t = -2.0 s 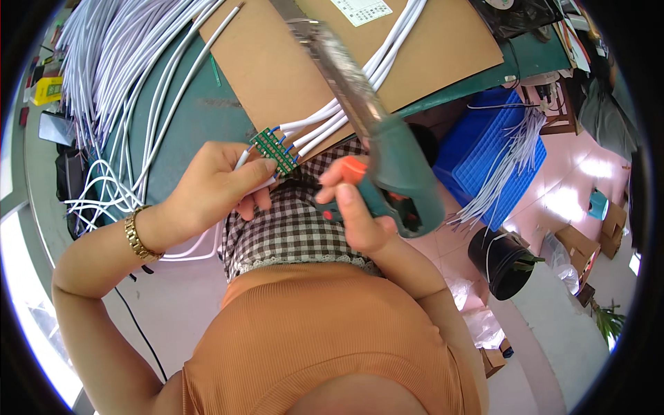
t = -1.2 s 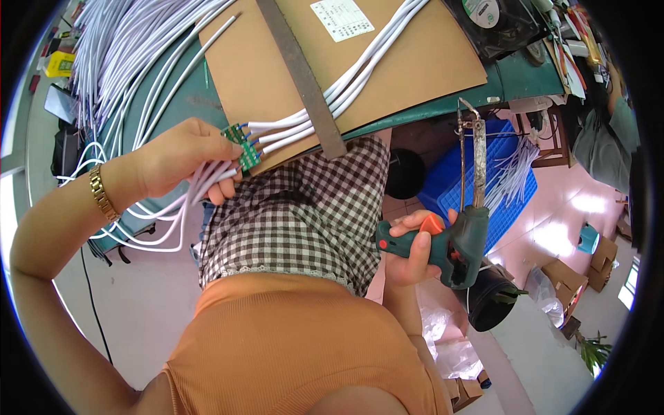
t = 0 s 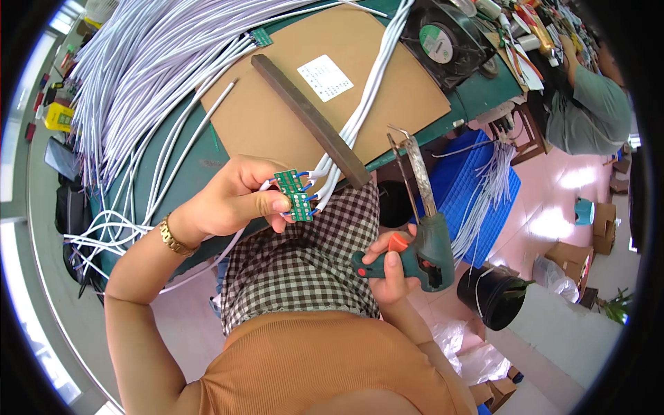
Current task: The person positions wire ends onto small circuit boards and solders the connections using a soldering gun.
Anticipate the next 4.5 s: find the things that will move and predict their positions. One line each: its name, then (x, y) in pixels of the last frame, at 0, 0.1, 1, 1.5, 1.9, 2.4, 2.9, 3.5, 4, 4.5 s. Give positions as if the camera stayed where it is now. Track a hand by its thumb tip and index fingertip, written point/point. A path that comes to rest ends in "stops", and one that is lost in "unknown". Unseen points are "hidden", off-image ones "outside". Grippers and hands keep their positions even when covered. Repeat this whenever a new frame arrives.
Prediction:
green soldering gun: (432, 241) (430, 236) (374, 174) (376, 166) (387, 177) (384, 191) (396, 186) (419, 207) (459, 231) (467, 254)
small green circuit board: (295, 195) (298, 196) (312, 209) (309, 217) (305, 220) (309, 215) (325, 224) (302, 237) stops
white cables with green board pieces: (233, 244) (235, 243) (236, 256) (250, 233) (233, 190) (259, 167) (216, 233) (266, 205) hidden hidden
bundle of white cables: (365, 104) (365, 98) (376, 79) (374, 74) (378, 72) (376, 76) (360, 112) (377, 93) stops
left hand: (288, 203)/(303, 197) (290, 204)/(305, 199) (299, 202)/(302, 199) (305, 204)/(308, 205) (244, 111)/(254, 110) (298, 221)/(296, 213) (322, 232)/(319, 231) (271, 220)/(255, 184) unknown
right hand: (392, 254)/(411, 218) (387, 249)/(407, 210) (326, 205)/(330, 180) (319, 201)/(339, 163) (322, 195)/(341, 169) (315, 219)/(346, 179) (335, 211)/(357, 169) (364, 211)/(385, 190) (412, 228)/(432, 212) (417, 248)/(439, 231)

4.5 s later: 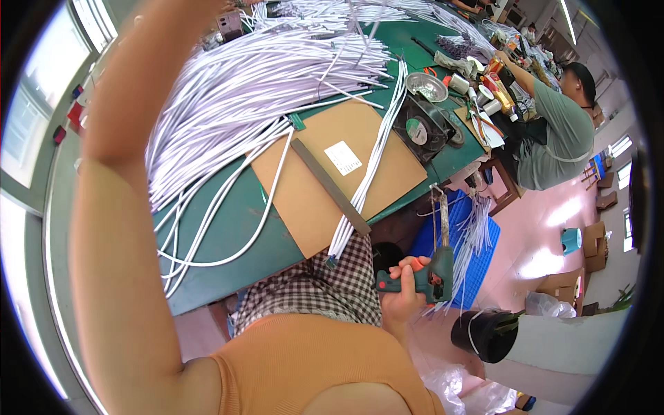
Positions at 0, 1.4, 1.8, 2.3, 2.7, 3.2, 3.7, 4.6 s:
green soldering gun: (441, 268) (416, 263) (385, 237) (407, 246) (410, 245) (410, 235) (399, 231) (374, 211)
long flat metal bar: (331, 185) (331, 185) (329, 186) (333, 183) (330, 178) (327, 182) (320, 186) (313, 183)
white cables with green board pieces: hidden (319, 203) (266, 154) (279, 157) (277, 147) (299, 215) (293, 223) (280, 212)
single white cable: (259, 228) (259, 228) (259, 228) (259, 228) (259, 228) (259, 228) (259, 228) (207, 303)
right hand: (405, 268)/(419, 256) (375, 255)/(390, 244) (357, 225)/(377, 221) (363, 228)/(391, 218) (363, 232)/(403, 216) (360, 226)/(381, 219) (354, 223)/(386, 207) (341, 220)/(355, 213)

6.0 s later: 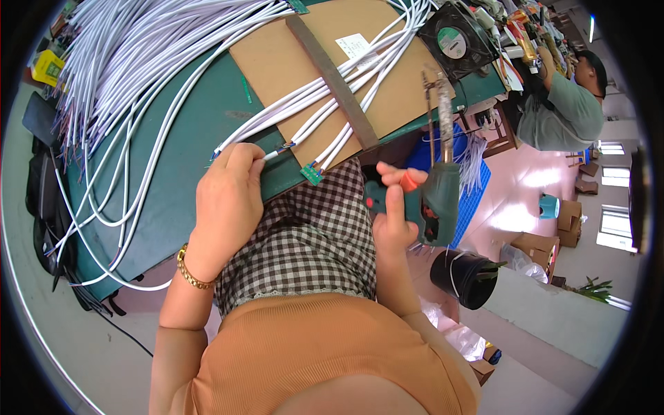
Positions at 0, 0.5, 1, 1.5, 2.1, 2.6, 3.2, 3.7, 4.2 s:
green soldering gun: (441, 192) (393, 194) (396, 209) (409, 222) (403, 273) (397, 272) (407, 281) (404, 267) (401, 257)
single white cable: (145, 289) (167, 289) (177, 283) (166, 287) (167, 282) (168, 282) (169, 283) (166, 285) (200, 273)
left hand: (263, 163)/(261, 159) (319, 228)/(309, 228) (320, 235)/(305, 236) (287, 188)/(279, 195) (293, 186)/(284, 197) (293, 187)/(284, 198) (293, 186)/(283, 196) (293, 192)/(287, 197) (256, 6)/outside
right hand: (394, 187)/(412, 169) (334, 221)/(355, 186) (329, 230)/(347, 200) (362, 238)/(374, 206) (364, 276)/(363, 266) (369, 271)/(367, 263) (366, 283)/(370, 270) (368, 270)/(368, 258) (367, 262)/(368, 248)

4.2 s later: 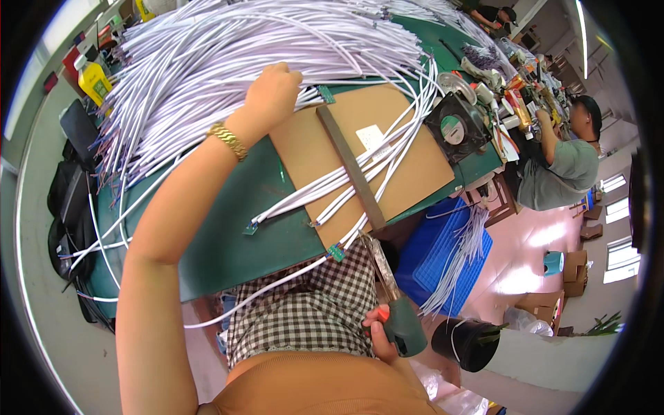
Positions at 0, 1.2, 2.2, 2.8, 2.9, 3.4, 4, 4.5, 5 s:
green soldering gun: (403, 320) (429, 301) (406, 274) (415, 282) (417, 282) (402, 292) (413, 332) (402, 344) (387, 354)
single white cable: (296, 67) (332, 47) (228, 265) (238, 265) (236, 263) (236, 260) (216, 266) stops
left hand: (295, 91)/(294, 83) (372, 97)/(364, 92) (307, 310)/(301, 331) (337, 305)/(335, 301) (341, 300)/(344, 296) (339, 310)/(330, 311) (327, 267)/(319, 272) stops
right hand: (372, 323)/(374, 312) (401, 309)/(406, 292) (347, 297)/(366, 265) (359, 296)/(381, 270) (358, 294)/(379, 269) (347, 308)/(368, 277) (369, 333)/(373, 309) (370, 342)/(368, 334) (361, 347)/(360, 339)

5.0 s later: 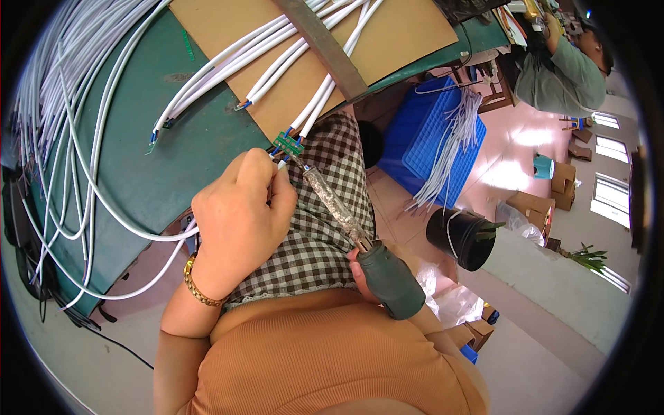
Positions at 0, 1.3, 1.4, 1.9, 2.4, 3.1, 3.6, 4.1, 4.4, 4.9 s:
green soldering gun: (386, 274) (395, 273) (394, 273) (402, 273) (415, 258) (405, 203) (378, 215) (360, 223) (357, 231) (363, 229)
small green circuit board: (288, 145) (288, 145) (288, 145) (288, 145) (290, 143) (242, 89) (232, 98) (229, 102) stops
single white cable: (161, 272) (161, 272) (161, 272) (161, 272) (161, 272) (105, 299) (168, 219) stops
single white cable: (127, 223) (128, 223) (127, 225) (127, 225) (123, 225) (171, 254) (163, 243) (166, 231) stops
left hand: (277, 173)/(264, 183) (276, 170)/(267, 182) (275, 171)/(267, 181) (276, 171)/(266, 183) (283, 174)/(269, 180) (223, 90)/(224, 95) (218, 108)/(222, 109) (218, 108)/(220, 109) (219, 108)/(219, 111) (216, 111)/(216, 114)
right hand: (353, 266)/(350, 256) (351, 266)/(361, 263) (351, 268)/(359, 262) (359, 264)/(358, 252) (368, 247)/(369, 238) (336, 216)/(345, 184) (328, 218)/(327, 204) (316, 227)/(314, 218) (316, 234)/(312, 228) (319, 220)/(319, 217)

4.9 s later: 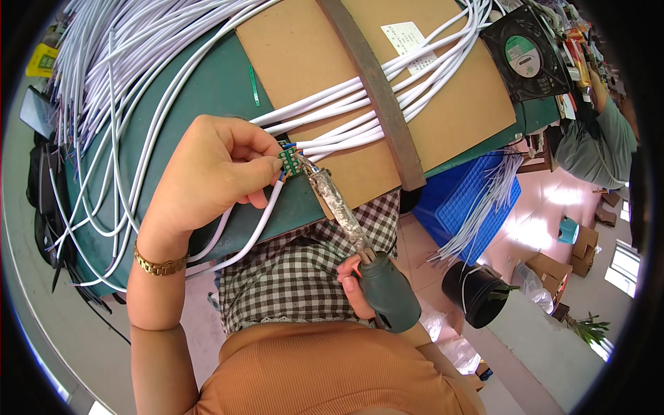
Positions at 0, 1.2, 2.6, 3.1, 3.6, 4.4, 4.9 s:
green soldering gun: (386, 285) (398, 288) (396, 281) (417, 279) (415, 281) (417, 295) (414, 305)
small green circuit board: (289, 160) (291, 162) (291, 158) (290, 158) (293, 156) (314, 182) (314, 177)
single white cable: (211, 245) (211, 247) (211, 245) (137, 297) (139, 298) (108, 288) (112, 286)
single white cable: (213, 268) (214, 268) (211, 271) (161, 260) (160, 260) (139, 237) (144, 239)
left hand: (277, 164)/(276, 165) (272, 167)/(247, 155) (276, 165)/(246, 175) (279, 193)/(273, 181) (275, 175)/(280, 163) (288, 197)/(298, 190) (291, 190)/(287, 184)
right hand: (348, 268)/(349, 265) (354, 283)/(359, 269) (348, 276)/(348, 270) (365, 275)/(378, 260) (363, 280)/(377, 264) (369, 292)/(377, 280) (367, 300)/(367, 295)

